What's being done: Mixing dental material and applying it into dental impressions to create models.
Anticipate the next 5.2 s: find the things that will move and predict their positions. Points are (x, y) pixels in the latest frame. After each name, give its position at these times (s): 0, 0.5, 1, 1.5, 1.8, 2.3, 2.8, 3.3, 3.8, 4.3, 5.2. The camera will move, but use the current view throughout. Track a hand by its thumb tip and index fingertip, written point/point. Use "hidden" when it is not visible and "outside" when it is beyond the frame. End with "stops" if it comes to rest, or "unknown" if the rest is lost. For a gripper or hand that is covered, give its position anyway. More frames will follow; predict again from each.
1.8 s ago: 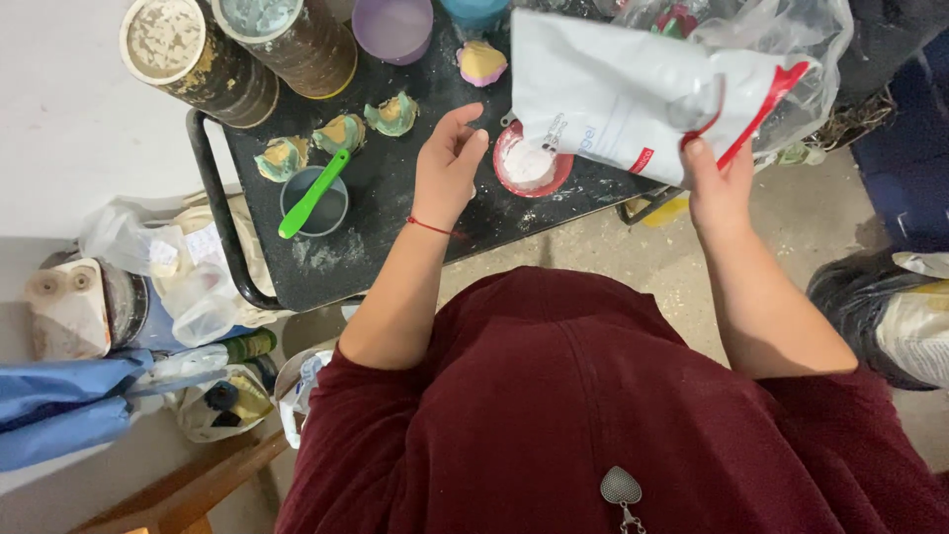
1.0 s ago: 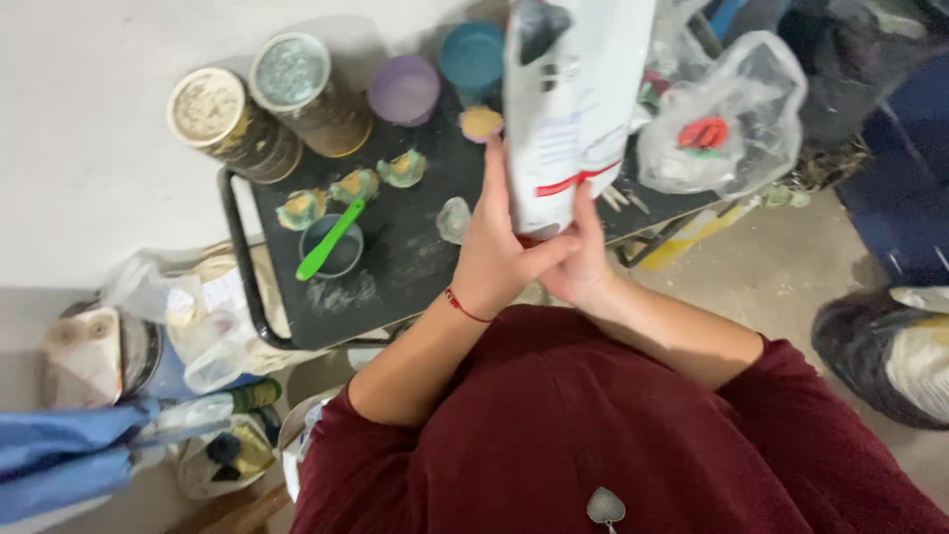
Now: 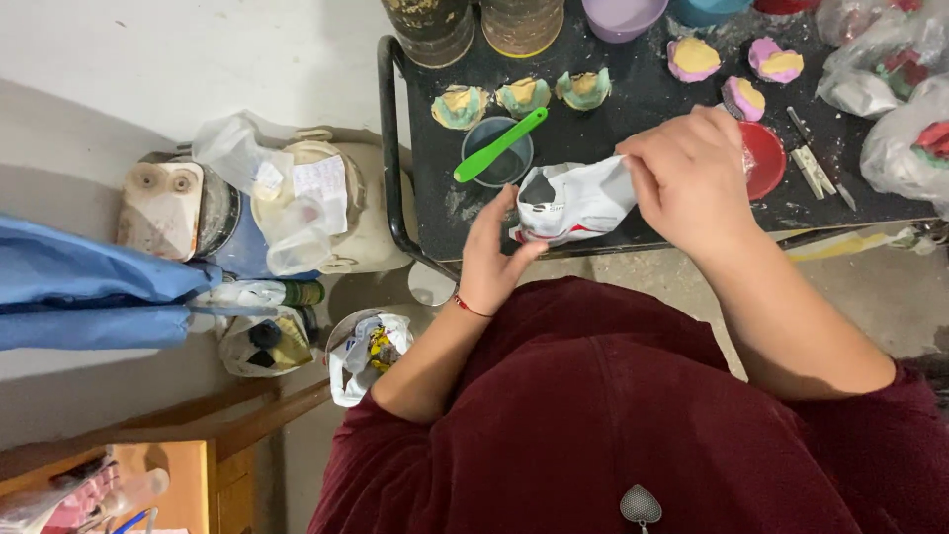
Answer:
white powder bag with red stripe: (578, 200) (552, 209) (572, 207) (616, 178) (576, 197) (583, 198) (592, 185) (582, 189) (545, 217) (638, 153) outside
pale clothespin: (813, 171) (813, 171) (813, 171) (813, 171) (813, 171) (798, 170) (799, 179) (801, 115) (700, 105) (572, 93) hidden
left hand: (548, 247)/(508, 188) (543, 194)/(537, 190) (550, 199)/(539, 178) (534, 186)/(518, 188) (519, 192)/(509, 193) (520, 193)/(519, 197) (524, 193)/(530, 187) (524, 186)/(525, 198) (530, 192)/(531, 191) (569, 118)/(564, 128) outside
right hand: (628, 155)/(624, 153) (547, 168)/(551, 177) (544, 181)/(552, 185) (549, 152)/(557, 167) (695, 223)/(668, 209) (794, 202)/(808, 185) (812, 197)/(818, 182) (817, 140)/(850, 103) (526, 189)/(524, 191) (783, 275)/(813, 240) outside

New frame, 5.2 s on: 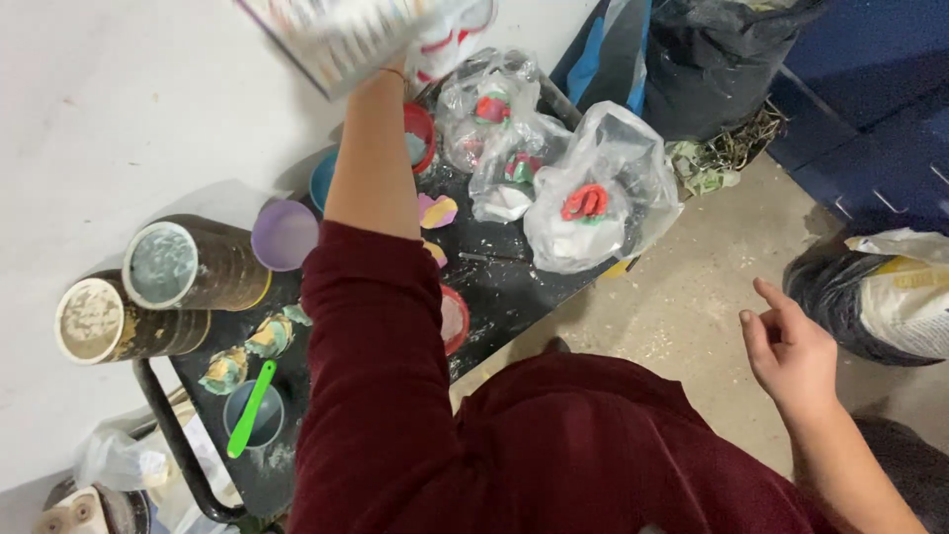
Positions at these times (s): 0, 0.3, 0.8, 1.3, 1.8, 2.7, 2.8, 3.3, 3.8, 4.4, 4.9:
red rubber mixing bowl: (451, 319) (451, 319) (436, 319) (363, 380) (282, 451) (338, 361) (346, 363) (363, 360) (363, 366) (351, 375) (337, 381)
purple plastic bowl: (285, 234) (285, 234) (285, 234) (285, 234) (283, 238) (342, 342) (349, 348) (362, 350) (354, 349) (335, 356) (347, 333)
left hand: (434, 8)/(428, 26) (423, 61)/(421, 66) (362, 361)/(358, 346) (348, 403)/(349, 371) (251, 489)/(278, 440) (311, 387)/(333, 348) (316, 394)/(343, 347) (340, 378)/(356, 350) (335, 386)/(355, 351) (325, 395)/(347, 357) (309, 403)/(335, 359)
right hand: (750, 317)/(762, 283) (699, 287)/(703, 254) (465, 306)/(460, 289) (378, 353)/(374, 347) (307, 264)/(308, 255) (385, 379)/(402, 361) (390, 384)/(408, 368) (406, 384)/(417, 371) (398, 382)/(407, 371) (376, 392)/(388, 378) (390, 368)/(402, 352)

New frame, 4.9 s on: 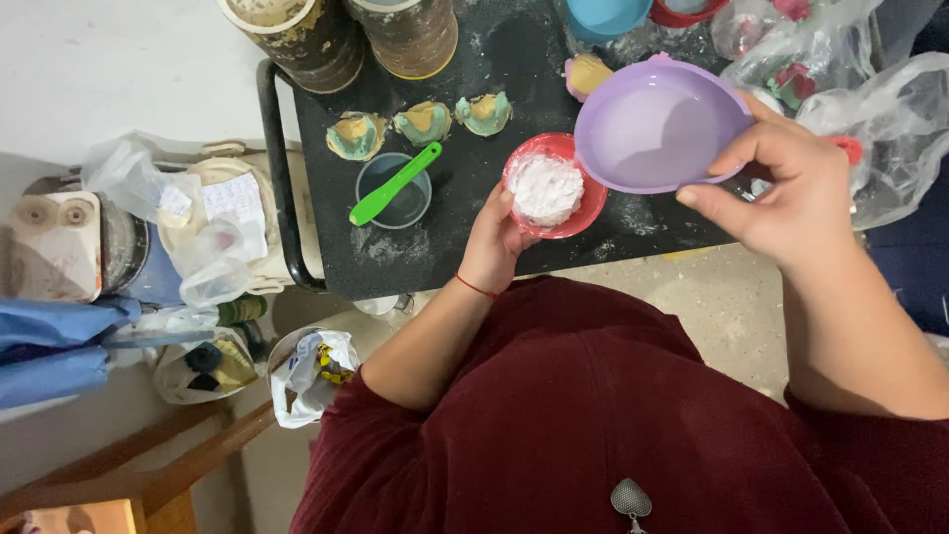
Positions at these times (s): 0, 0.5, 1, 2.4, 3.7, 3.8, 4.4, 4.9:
red rubber mixing bowl: (553, 185) (506, 213) (477, 202) (456, 240) (416, 235) (439, 226) (602, 207) (635, 221)
purple plastic bowl: (664, 126) (551, 38) (534, 88) (522, 42) (505, 31) stops
green mixing spatula: (396, 182) (396, 182) (396, 182) (396, 182) (411, 211) (415, 211) (611, 220) (671, 213)
left hand: (513, 194)/(531, 167) (459, 219)/(484, 194) (435, 222)/(452, 190) (414, 251)/(436, 219) (362, 236)/(396, 192) (387, 216)/(425, 182) (562, 178)/(604, 168) (590, 184)/(634, 177)
right hand: (686, 188)/(720, 175) (566, 90)/(591, 77) (573, 139)/(601, 124) (539, 86)/(558, 82) (456, 204)/(439, 195) (483, 193)/(446, 202) (654, 204)/(658, 228) (717, 206)/(720, 223)

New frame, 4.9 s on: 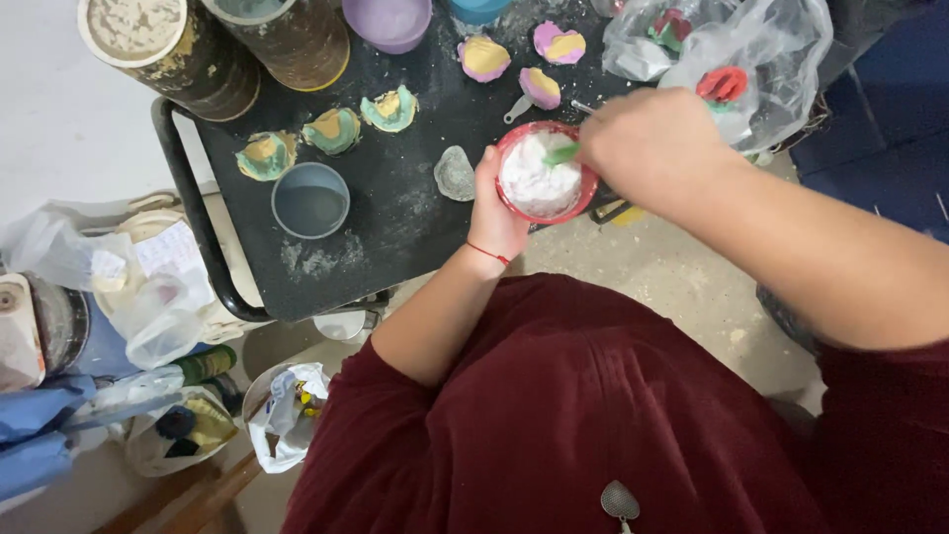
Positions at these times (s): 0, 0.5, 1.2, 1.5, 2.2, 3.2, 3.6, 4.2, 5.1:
red rubber mixing bowl: (544, 172) (539, 169) (536, 164) (535, 164) (534, 176) (540, 162) (570, 172) (519, 143) (508, 148)
green mixing spatula: (566, 153) (557, 185) (559, 180) (567, 164) (552, 150) (576, 140) (577, 118) (564, 147) (529, 213)
left hand: (492, 144)/(534, 130) (490, 144)/(536, 131) (490, 128)/(528, 120) (488, 125)/(530, 123) (490, 134)/(534, 135) (512, 140)/(525, 119) (558, 142)/(568, 122) (495, 122)/(490, 107) (482, 130)/(477, 107)
right hand: (605, 136)/(612, 152) (609, 173)/(610, 187) (600, 168)/(604, 177) (600, 150)/(610, 168) (575, 148)/(599, 149) (577, 149)/(644, 168) (620, 96)/(627, 100) (574, 161)/(602, 175) (525, 233)/(520, 201)

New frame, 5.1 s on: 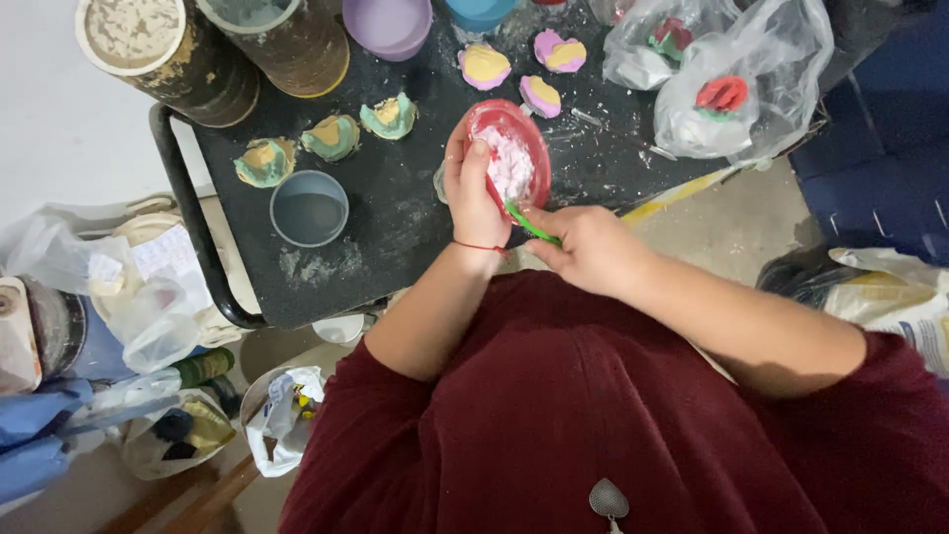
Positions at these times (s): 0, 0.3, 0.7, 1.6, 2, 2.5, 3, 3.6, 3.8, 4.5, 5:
red rubber mixing bowl: (507, 159) (499, 148) (521, 164) (530, 166) (503, 158) (509, 144) (504, 138) (528, 159) (544, 153) (516, 147) (534, 140)
green mixing spatula: (529, 224) (527, 167) (562, 123) (565, 118) (515, 207) (518, 189) (522, 187) (561, 106) (582, 111) (528, 202) (554, 161)
left hand: (482, 142)/(476, 117) (467, 128)/(473, 109) (499, 150)/(504, 114) (519, 148)/(505, 131) (459, 170)/(465, 124) (484, 131)/(474, 99) (496, 139)/(473, 97) (528, 135)/(523, 103) (522, 180)/(522, 105) (485, 156)/(480, 101) (502, 121)/(493, 96)
right hand: (525, 245)/(520, 212) (559, 188)/(546, 167) (569, 128)/(611, 132) (612, 128)/(593, 105) (521, 210)/(517, 233) (534, 225)/(524, 182) (533, 218)/(522, 175) (594, 93)/(575, 79) (595, 108)/(586, 89) (532, 215)/(535, 232) (595, 201)/(563, 155)

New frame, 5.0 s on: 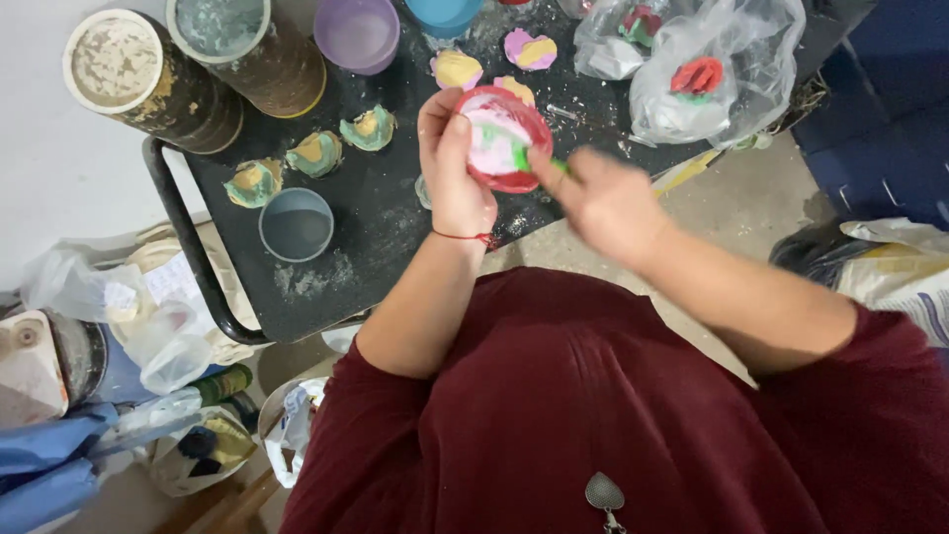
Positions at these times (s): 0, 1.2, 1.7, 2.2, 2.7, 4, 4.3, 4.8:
red rubber mixing bowl: (501, 139) (527, 146) (525, 138) (492, 132) (505, 137) (285, 456) (340, 481) outside
green mixing spatula: (528, 159) (569, 86) (565, 81) (515, 188) (524, 201) (274, 347) (286, 463) (329, 418)
left hand: (466, 124)/(458, 100) (530, 135)/(524, 85) (515, 131)/(497, 96) (455, 159)/(452, 97) (491, 127)/(465, 82) (311, 494)/(219, 453) (311, 498)/(303, 489) outside
right hand: (573, 195)/(535, 152) (580, 79)/(571, 66) (616, 82)/(580, 48) (521, 196)/(508, 213) (528, 227)/(518, 181) (265, 324)/(248, 350) (288, 449)/(276, 480) (346, 420)/(339, 410)

